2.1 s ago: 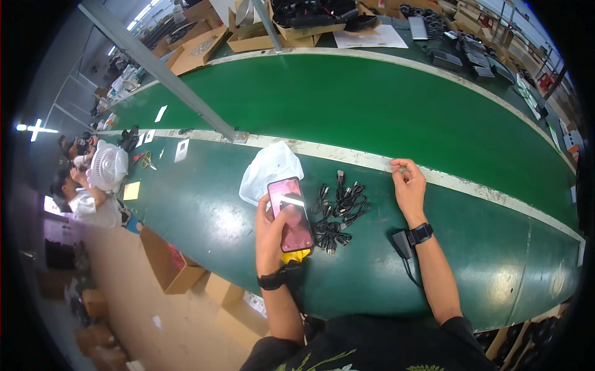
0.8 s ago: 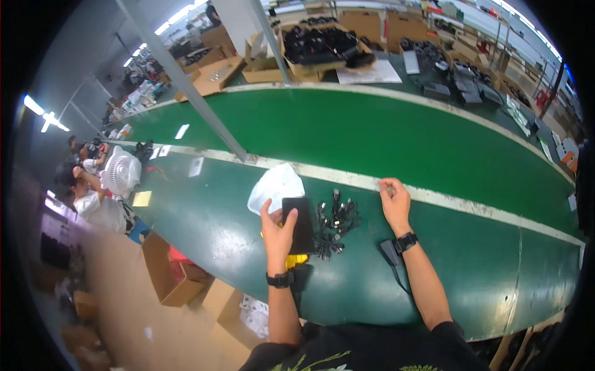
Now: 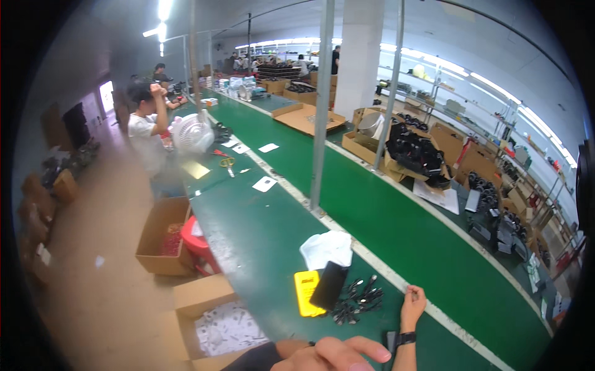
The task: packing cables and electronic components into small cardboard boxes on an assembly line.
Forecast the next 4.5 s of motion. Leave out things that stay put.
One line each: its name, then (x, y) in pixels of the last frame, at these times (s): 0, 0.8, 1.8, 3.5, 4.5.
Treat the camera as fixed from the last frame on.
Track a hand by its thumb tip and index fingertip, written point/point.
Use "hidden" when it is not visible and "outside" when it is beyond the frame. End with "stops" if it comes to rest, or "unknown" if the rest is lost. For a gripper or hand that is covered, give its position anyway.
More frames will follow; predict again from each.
left hand: outside (369, 340)/(396, 331) (398, 361)/(411, 352) (439, 337)/(411, 279) (436, 335)/(407, 279)
right hand: (411, 289)/(410, 289) (400, 294)/(399, 292) stops

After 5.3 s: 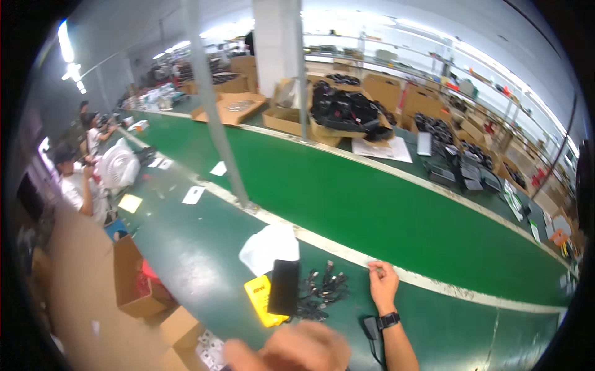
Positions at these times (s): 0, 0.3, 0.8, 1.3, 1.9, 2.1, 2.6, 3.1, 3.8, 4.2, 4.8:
small flat white product box: (219, 168) (219, 168) (219, 168) (219, 168) (219, 168) (230, 164) (172, 349) hidden hidden hidden hidden
left hand: outside/(253, 368) (271, 307)/(252, 293) (234, 194)/(229, 186) (238, 185)/(233, 184) (259, 182)/(246, 185) (233, 181)/(226, 181) (178, 353)/(169, 352) (227, 349)/(220, 351) (241, 367)/(244, 367) (194, 296)/(186, 287) (216, 282)/(200, 271)
right hand: (375, 267)/(374, 265) (382, 266)/(380, 264) (377, 268)/(376, 266) (375, 265)/(374, 265) (378, 267)/(377, 267) (371, 266)/(370, 265) (378, 259)/(376, 258) (388, 253)/(386, 251) (379, 253)/(378, 253) (384, 252)/(383, 253) (389, 254)/(387, 255)

